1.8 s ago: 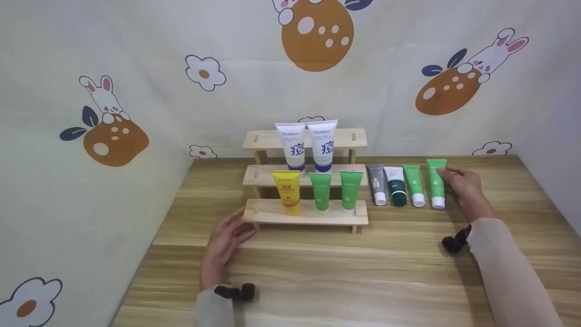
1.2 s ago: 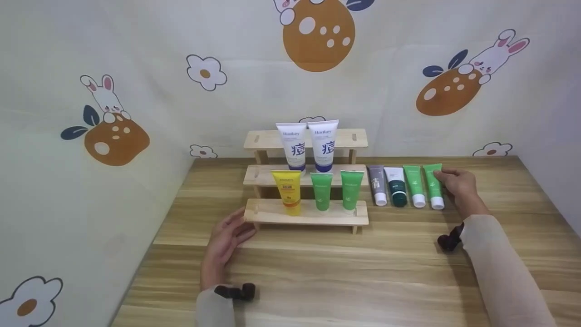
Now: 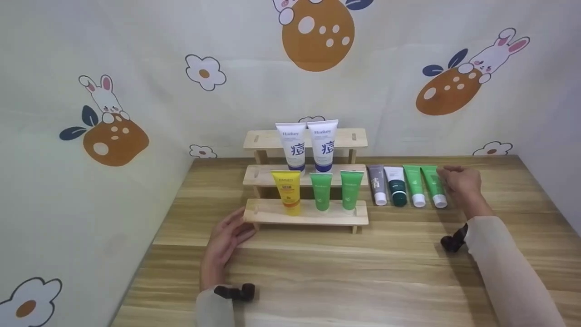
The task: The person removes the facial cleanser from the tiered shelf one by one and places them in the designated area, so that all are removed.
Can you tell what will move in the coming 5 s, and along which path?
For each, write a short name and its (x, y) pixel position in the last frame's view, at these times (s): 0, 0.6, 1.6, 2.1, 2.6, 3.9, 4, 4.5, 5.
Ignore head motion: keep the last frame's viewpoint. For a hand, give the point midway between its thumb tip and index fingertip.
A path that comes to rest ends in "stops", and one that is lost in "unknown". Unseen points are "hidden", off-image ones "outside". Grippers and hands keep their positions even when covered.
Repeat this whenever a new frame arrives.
white tube with blue band: (323, 145) (323, 145) (323, 145) (323, 145) (323, 145) (363, 141) (368, 141) (399, 145) (429, 154)
right hand: (438, 171) (411, 150) (353, 134) (335, 137) (325, 137) (364, 131) (371, 130) (402, 133) (435, 140)

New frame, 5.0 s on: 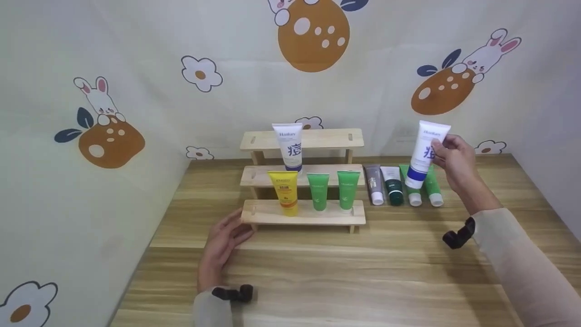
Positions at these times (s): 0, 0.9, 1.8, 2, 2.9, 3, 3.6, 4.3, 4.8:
white tube with blue band: (425, 153) (456, 171) (451, 180) (449, 181) stops
right hand: (430, 140) (460, 154) (453, 167) (449, 167) (453, 173) (452, 172) (421, 148) (373, 139) (346, 142)

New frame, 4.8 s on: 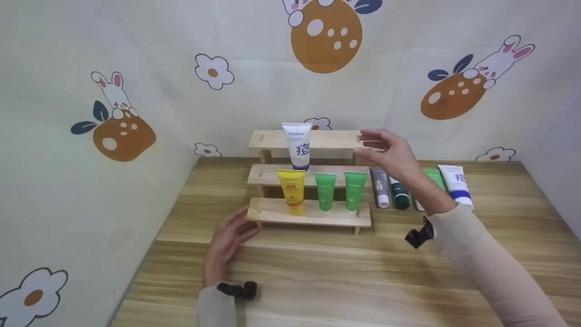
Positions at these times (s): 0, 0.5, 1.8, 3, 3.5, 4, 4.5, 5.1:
white tube with blue band: (299, 146) (299, 146) (299, 147) (330, 142) (365, 133) (398, 140) (434, 143) (463, 157)
right hand: (354, 144) (328, 143) (300, 141) (328, 130) (365, 121) (398, 125) (435, 128) (466, 142)

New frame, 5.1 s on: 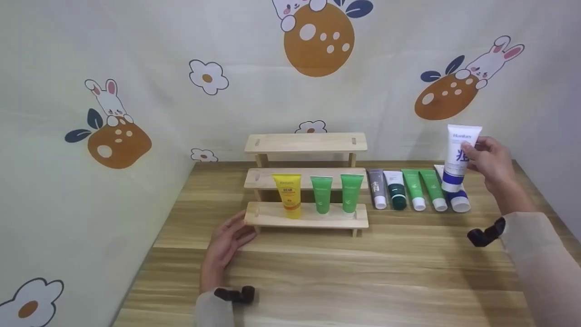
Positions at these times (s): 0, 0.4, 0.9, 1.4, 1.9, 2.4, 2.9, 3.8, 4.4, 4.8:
white tube with blue band: (458, 157) (473, 164) (486, 170) (488, 177) (481, 182) (477, 187) (483, 190) stops
right hand: (461, 142) (476, 148) (492, 154) (493, 162) (484, 166) (478, 171) (484, 177) (486, 187) (478, 166) (428, 146)

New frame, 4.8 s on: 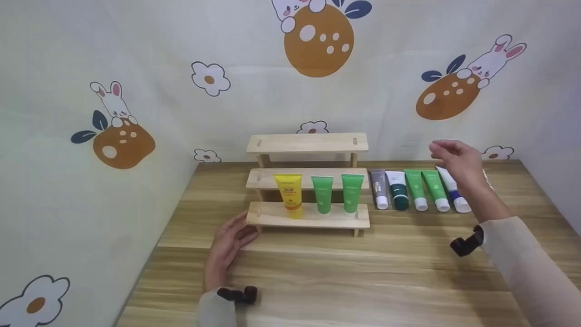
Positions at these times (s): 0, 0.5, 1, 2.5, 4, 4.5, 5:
green tube with white cap: (352, 193) (352, 193) (352, 193) (351, 193) (390, 208) (391, 223) (388, 230)
right hand: (429, 146) (388, 157) (369, 177) (353, 193) (391, 198) (390, 213) (387, 219)

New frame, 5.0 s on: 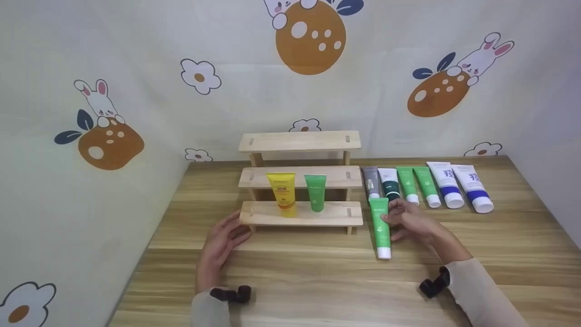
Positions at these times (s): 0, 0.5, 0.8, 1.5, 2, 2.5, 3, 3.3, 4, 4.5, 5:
right hand: (380, 216) (379, 220) (380, 219) (379, 219) (382, 218) (378, 212) (357, 209) (342, 201) (321, 193) (316, 194) (315, 193)

